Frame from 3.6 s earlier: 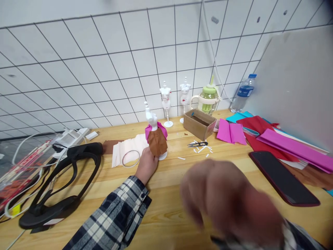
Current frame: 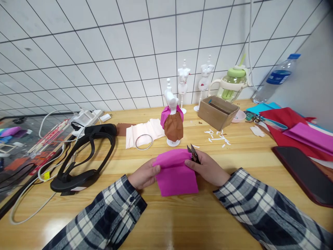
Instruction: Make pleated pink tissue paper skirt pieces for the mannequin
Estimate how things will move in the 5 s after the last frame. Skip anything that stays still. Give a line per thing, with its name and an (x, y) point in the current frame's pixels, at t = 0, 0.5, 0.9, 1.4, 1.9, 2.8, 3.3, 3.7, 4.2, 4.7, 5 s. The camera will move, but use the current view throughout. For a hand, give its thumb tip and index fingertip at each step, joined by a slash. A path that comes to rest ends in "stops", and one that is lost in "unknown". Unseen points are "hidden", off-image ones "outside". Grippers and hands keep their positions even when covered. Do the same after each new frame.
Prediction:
pink tissue paper sheet: (176, 172) (171, 169) (172, 165) (172, 165) (172, 165) (172, 163) (173, 161) (169, 155) (170, 161) (172, 163) (173, 162)
small black thread snips: (194, 154) (202, 154) (196, 164) (195, 166) (193, 165) (191, 166) (192, 166) (193, 162) (195, 158) (195, 163) (196, 164)
left hand: (163, 168)/(176, 158) (165, 169)/(169, 158) (166, 170)/(169, 158) (167, 171)/(170, 158) (167, 171)/(171, 159) (167, 171)/(170, 157) (153, 151)/(164, 151) (154, 152)/(161, 147) (157, 152)/(162, 145) (163, 157)/(165, 149) (170, 165)/(166, 145)
right hand: (185, 161)/(182, 157) (198, 148)/(199, 160) (196, 156)/(202, 170) (195, 157)/(201, 173) (193, 158)/(199, 172) (192, 158)/(197, 175) (191, 158)/(198, 172) (194, 155)/(199, 168) (196, 153)/(202, 166) (196, 155)/(201, 171) (197, 156)/(202, 170)

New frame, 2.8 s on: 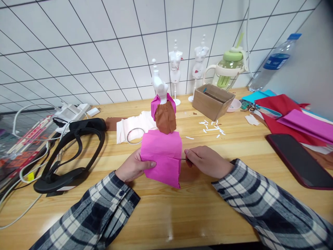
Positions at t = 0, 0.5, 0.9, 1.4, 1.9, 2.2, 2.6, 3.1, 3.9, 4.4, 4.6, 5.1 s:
pink tissue paper sheet: (162, 157) (163, 155) (159, 149) (160, 155) (163, 157) (165, 156) (165, 157) stops
small black thread snips: (185, 159) (185, 159) (186, 154) (188, 151) (189, 156) (189, 156) (188, 156) (191, 154) (190, 156) stops
left hand: (158, 165)/(161, 151) (143, 146)/(156, 145) (144, 147)/(152, 141) (147, 147)/(153, 139) (154, 151)/(157, 143) (162, 159)/(158, 139) (158, 151)/(162, 147) (160, 153)/(163, 149) (161, 157)/(161, 148) (162, 158)/(163, 149) (164, 160)/(165, 149) (164, 160)/(165, 149)
right hand: (185, 150)/(190, 167) (184, 151)/(192, 164) (187, 148)/(192, 160) (189, 145)/(195, 158) (189, 147)/(194, 163) (190, 148)/(195, 163) (189, 148)/(195, 161) (191, 146)/(197, 160) (190, 147)/(196, 162) stops

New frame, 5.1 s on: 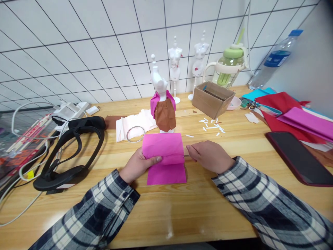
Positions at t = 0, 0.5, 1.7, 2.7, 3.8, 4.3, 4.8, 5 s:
small black thread snips: (188, 155) (189, 153) (186, 158) (185, 157) (183, 158) stops
right hand: (188, 147)/(194, 160) (189, 146)/(195, 160) (185, 148)/(192, 162) (185, 148)/(193, 162) (184, 148)/(192, 161) (183, 149)/(189, 160) (182, 149)/(189, 159) (183, 148)/(186, 150)

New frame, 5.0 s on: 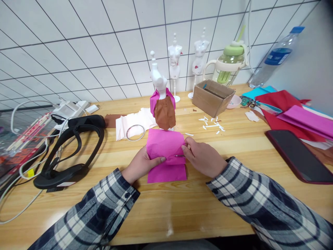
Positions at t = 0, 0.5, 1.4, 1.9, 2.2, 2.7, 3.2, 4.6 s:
right hand: (183, 146)/(186, 148) (185, 146)/(188, 150) (179, 150)/(186, 152) (180, 149)/(184, 147) (178, 150)/(183, 150) (178, 149)/(181, 153) (178, 149)/(182, 154) (181, 148)/(184, 156)

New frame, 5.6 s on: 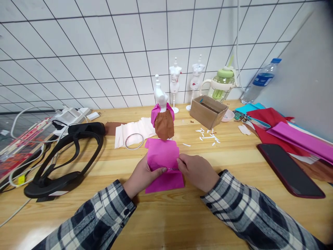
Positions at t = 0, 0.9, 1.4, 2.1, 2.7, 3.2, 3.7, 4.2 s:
right hand: (179, 160)/(181, 166) (177, 159)/(180, 165) (175, 160)/(178, 165) (176, 159)/(179, 165) (174, 161)/(177, 167) (171, 162)/(175, 167) (175, 160)/(178, 165) (172, 162)/(176, 167)

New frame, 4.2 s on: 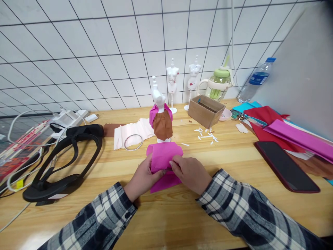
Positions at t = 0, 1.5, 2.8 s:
left hand: (167, 169)/(164, 156) (168, 166)/(164, 148) (169, 167)/(166, 149)

